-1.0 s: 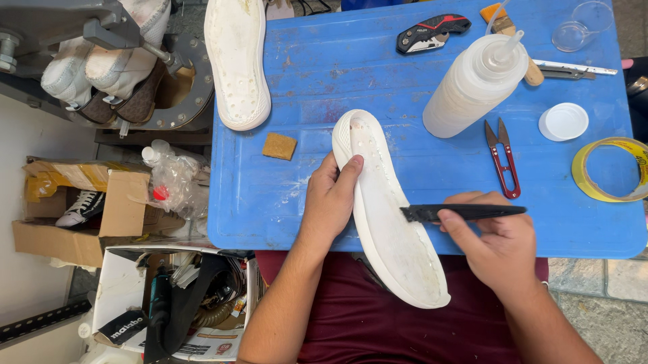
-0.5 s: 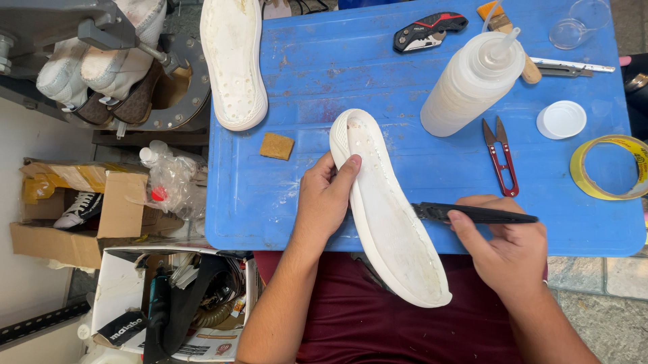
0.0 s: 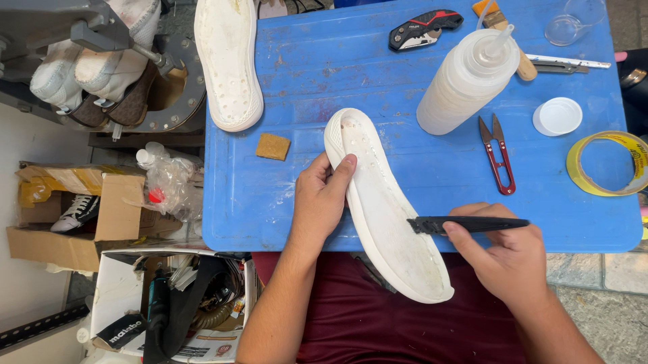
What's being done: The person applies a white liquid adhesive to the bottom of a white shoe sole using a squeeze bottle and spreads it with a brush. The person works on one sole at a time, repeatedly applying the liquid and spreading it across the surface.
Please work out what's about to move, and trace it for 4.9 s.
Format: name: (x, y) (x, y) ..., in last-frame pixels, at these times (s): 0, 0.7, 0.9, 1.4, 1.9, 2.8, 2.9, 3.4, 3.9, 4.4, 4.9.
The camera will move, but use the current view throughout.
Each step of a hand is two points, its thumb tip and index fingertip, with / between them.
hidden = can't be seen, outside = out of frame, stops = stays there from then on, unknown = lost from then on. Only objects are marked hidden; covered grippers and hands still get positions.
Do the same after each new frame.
white shoe sole: (384, 207) (381, 198) (381, 196) (380, 188) (379, 186) (379, 177) (376, 179) (373, 176) (369, 172) stops
black brush: (469, 223) (494, 221) (476, 220) (499, 213) (519, 201) (507, 196) (531, 198) (517, 204) (540, 209) (535, 199) (510, 194)
left hand: (352, 157)/(355, 151) (345, 154)/(349, 146) (345, 152)/(349, 145) (339, 150)/(342, 139) (336, 151)/(339, 141) (330, 153)/(336, 141) (328, 154)/(334, 140) (326, 153)/(332, 141) (322, 158)/(325, 141) (324, 164)/(325, 146) (324, 166)/(325, 148)
right hand: (455, 226)/(461, 221) (471, 225)/(480, 219) (461, 225)/(465, 219) (473, 216)/(485, 207) (489, 201)/(505, 195) (483, 195)/(496, 185) (499, 193)/(513, 185) (489, 202)/(503, 198) (511, 201)/(528, 200) (504, 194)/(521, 189) (488, 190)/(503, 182)

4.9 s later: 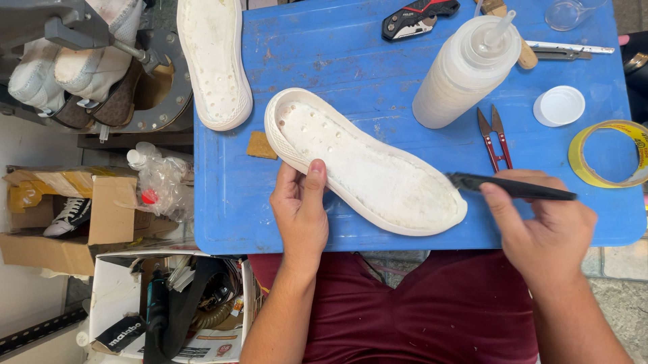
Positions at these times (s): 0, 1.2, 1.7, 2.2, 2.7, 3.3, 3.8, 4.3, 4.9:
white shoe sole: (362, 167) (356, 179) (360, 191) (337, 176) (280, 151) (290, 157) (295, 156) (299, 155) (303, 159)
black brush: (512, 188) (511, 198) (506, 201) (560, 194) (457, 156) (537, 167) (533, 172) (540, 180) (514, 177)
translucent squeeze bottle: (465, 73) (465, 73) (465, 73) (465, 73) (466, 71) (532, 120) (501, 135) (510, 144) (506, 137)
left hand: (315, 165)/(317, 145) (332, 204)/(317, 179) (351, 223)/(325, 194) (310, 201)/(289, 174) (231, 168)/(227, 145) (251, 170)/(247, 147) (258, 171)/(252, 148) (262, 170)/(254, 146) (265, 173)/(250, 147)
right hand: (489, 185)/(505, 176) (489, 191)/(501, 193) (484, 192)/(496, 197) (546, 192)/(572, 169) (527, 92)/(414, 107) (540, 133)/(533, 121) (484, 150)/(512, 130) (496, 156)/(515, 136) (535, 130)/(505, 128)

